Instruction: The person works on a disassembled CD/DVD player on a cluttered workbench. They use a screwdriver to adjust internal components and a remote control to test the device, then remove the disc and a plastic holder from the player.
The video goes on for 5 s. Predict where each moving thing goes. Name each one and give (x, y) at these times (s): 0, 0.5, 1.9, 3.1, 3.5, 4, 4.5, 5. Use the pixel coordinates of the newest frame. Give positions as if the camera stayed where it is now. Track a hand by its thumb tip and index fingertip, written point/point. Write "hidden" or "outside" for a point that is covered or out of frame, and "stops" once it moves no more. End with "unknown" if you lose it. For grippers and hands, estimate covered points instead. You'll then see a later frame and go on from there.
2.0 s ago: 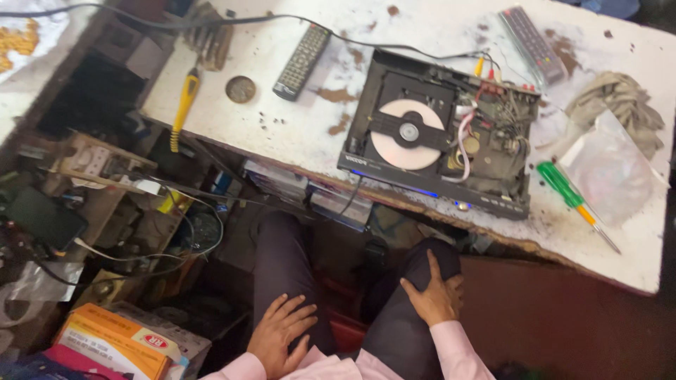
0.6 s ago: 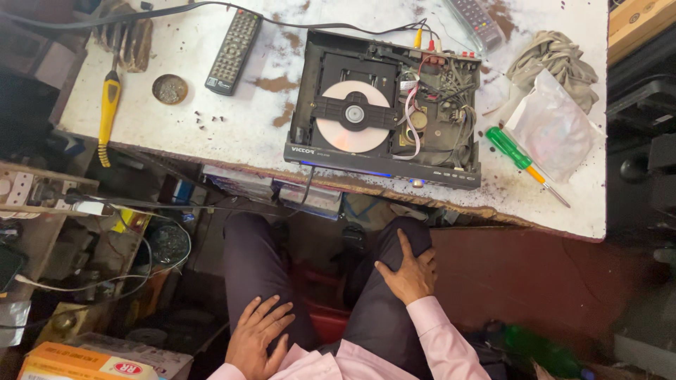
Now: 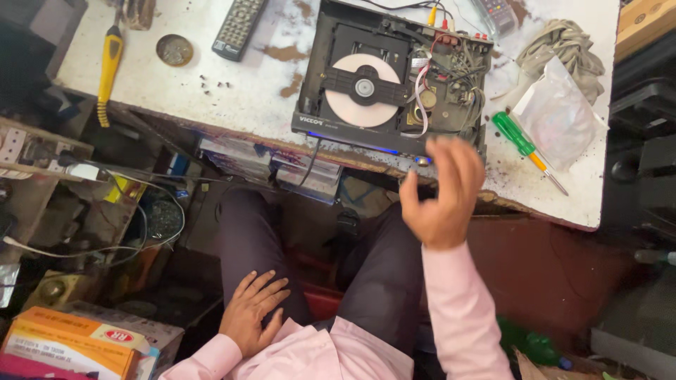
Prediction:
left hand: (280, 312)/(286, 292) (274, 323)/(281, 303) stops
right hand: (412, 177)/(426, 153) (400, 169)/(406, 150) (397, 170)/(410, 147) stops

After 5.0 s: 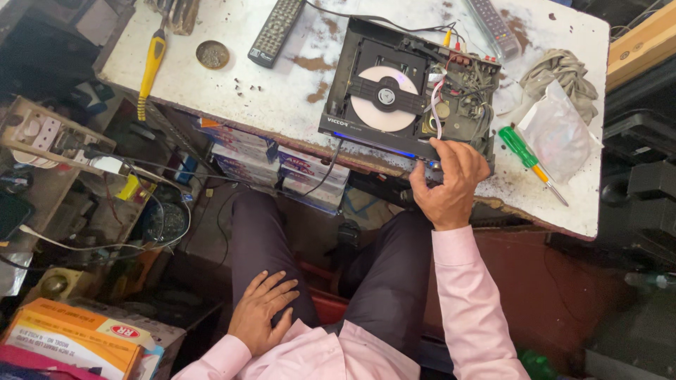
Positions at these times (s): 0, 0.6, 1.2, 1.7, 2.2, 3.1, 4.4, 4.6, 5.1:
green-handled screwdriver: (531, 163) (531, 163) (531, 163) (531, 163) (539, 159) (481, 64) (465, 49) (460, 48) (468, 63)
left hand: (289, 311)/(295, 294) (282, 327)/(288, 310) (281, 327)/(286, 309) (288, 312)/(294, 296) (305, 262)/(316, 248) (380, 103)/(386, 89) (440, 74)/(448, 62) (442, 76)/(441, 70) (430, 100)/(427, 91)
right hand: (419, 164)/(433, 141) (415, 176)/(428, 156) (412, 177)/(424, 157) (466, 150)/(480, 139) (532, 156)/(540, 149) (467, 53)/(502, 28) (471, 13)/outside (468, 44)/(478, 14) (452, 72)/(462, 41)

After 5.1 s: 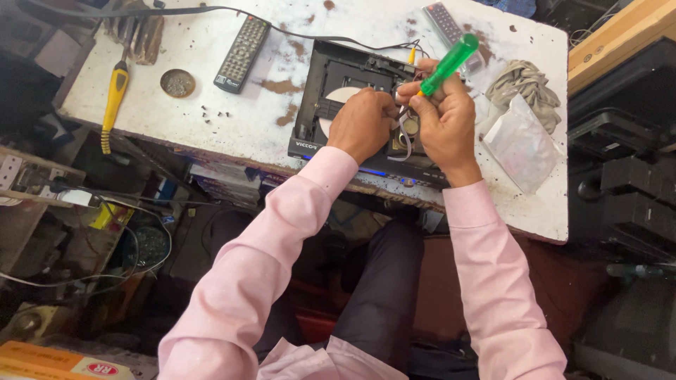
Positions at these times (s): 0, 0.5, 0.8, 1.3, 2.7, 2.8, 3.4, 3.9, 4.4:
green-handled screwdriver: (431, 83) (433, 91) (429, 90) (431, 87) (343, 64) (342, 65) (323, 58) (327, 53) (331, 57)
left hand: (396, 123)/(392, 115) (396, 120)/(393, 122) (397, 121)/(393, 120) (398, 120)/(392, 121) (278, 97)/(284, 89) (286, 99)/(293, 90) (306, 98)/(311, 87) (312, 95)/(313, 87) (314, 98)/(315, 92)
right hand: (412, 98)/(420, 68) (408, 103)/(418, 81) (408, 101)/(417, 80) (419, 98)/(428, 71) (330, 71)/(338, 54) (329, 71)/(337, 54) (317, 72)/(308, 58) (313, 70)/(313, 44) (312, 70)/(317, 46)

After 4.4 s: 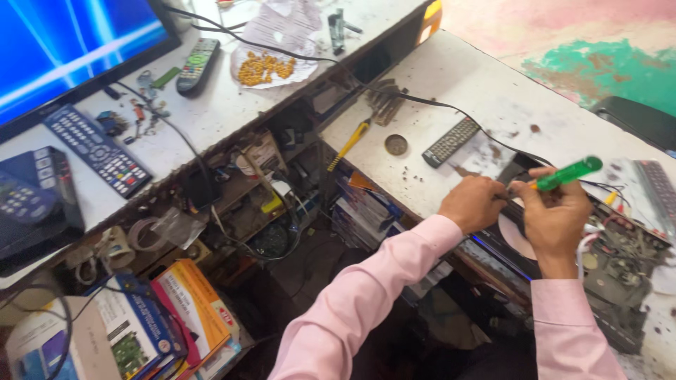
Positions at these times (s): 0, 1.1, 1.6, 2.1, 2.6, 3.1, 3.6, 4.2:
green-handled screwdriver: (546, 183) (548, 176) outside outside outside stops
left hand: (504, 205)/(506, 200) (503, 204)/(503, 204) (476, 194)/(470, 183) (457, 189)/(460, 187) (472, 242)/(468, 230) (463, 251)/(458, 235) stops
right hand: (520, 184)/(536, 169) (527, 184)/(540, 168) outside outside (590, 357)/(616, 342) (545, 329)/(569, 317) (548, 331)/(563, 317) (548, 330)/(569, 315)

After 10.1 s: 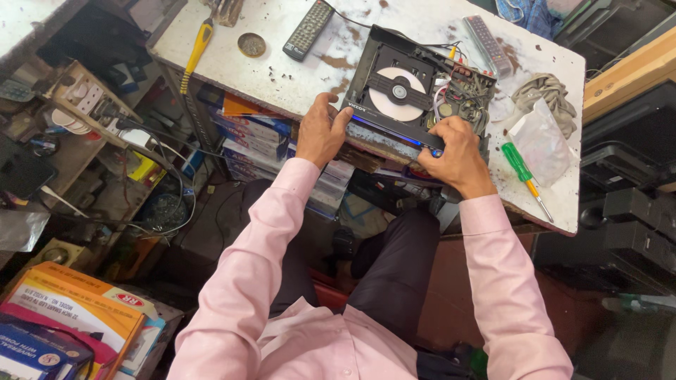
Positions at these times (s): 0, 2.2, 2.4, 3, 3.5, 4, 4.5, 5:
green-handled screwdriver: (526, 178) (526, 178) (526, 178) (522, 175) (562, 180) (552, 186) (515, 197) (495, 204)
open black DVD player: (420, 96) (410, 88) (430, 83) (436, 81) (434, 87) (426, 104) (426, 113) (431, 116)
left hand: (350, 110)/(334, 99) (360, 96)/(336, 82) (372, 120)/(361, 115) (405, 113)/(411, 129) (407, 114)/(410, 128) (402, 136)/(399, 149) (395, 148)/(404, 147) (392, 153)/(394, 144)
right hand: (425, 149)/(432, 135) (419, 138)/(428, 119) (459, 137)/(471, 124) (522, 160)/(533, 154) (569, 160)/(579, 159) (567, 167)/(570, 166) (532, 164)/(533, 160) (501, 157)/(507, 158)

